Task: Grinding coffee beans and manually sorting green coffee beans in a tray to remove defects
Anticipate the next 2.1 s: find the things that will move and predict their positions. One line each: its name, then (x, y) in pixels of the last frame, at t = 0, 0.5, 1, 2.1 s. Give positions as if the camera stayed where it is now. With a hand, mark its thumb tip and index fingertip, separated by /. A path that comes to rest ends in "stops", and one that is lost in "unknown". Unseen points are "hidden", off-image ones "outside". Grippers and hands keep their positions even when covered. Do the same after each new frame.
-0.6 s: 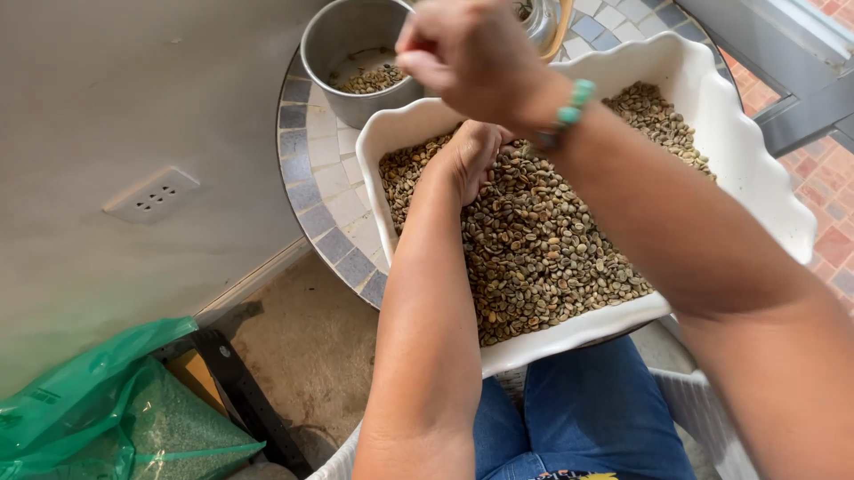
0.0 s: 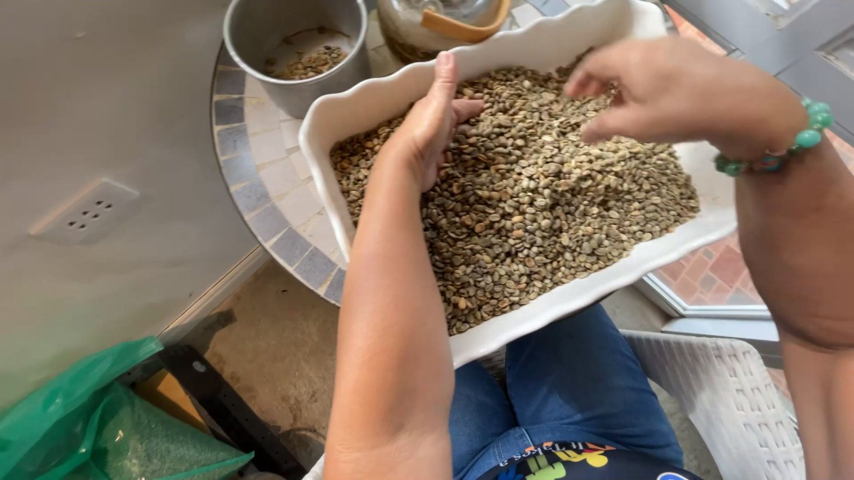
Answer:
handful of green coffee beans: (594, 167) (578, 159) (513, 161) (517, 178)
right hand: (584, 138)/(571, 97) (608, 197)/(591, 158) (549, 178)/(510, 120) (572, 191)/(552, 177)

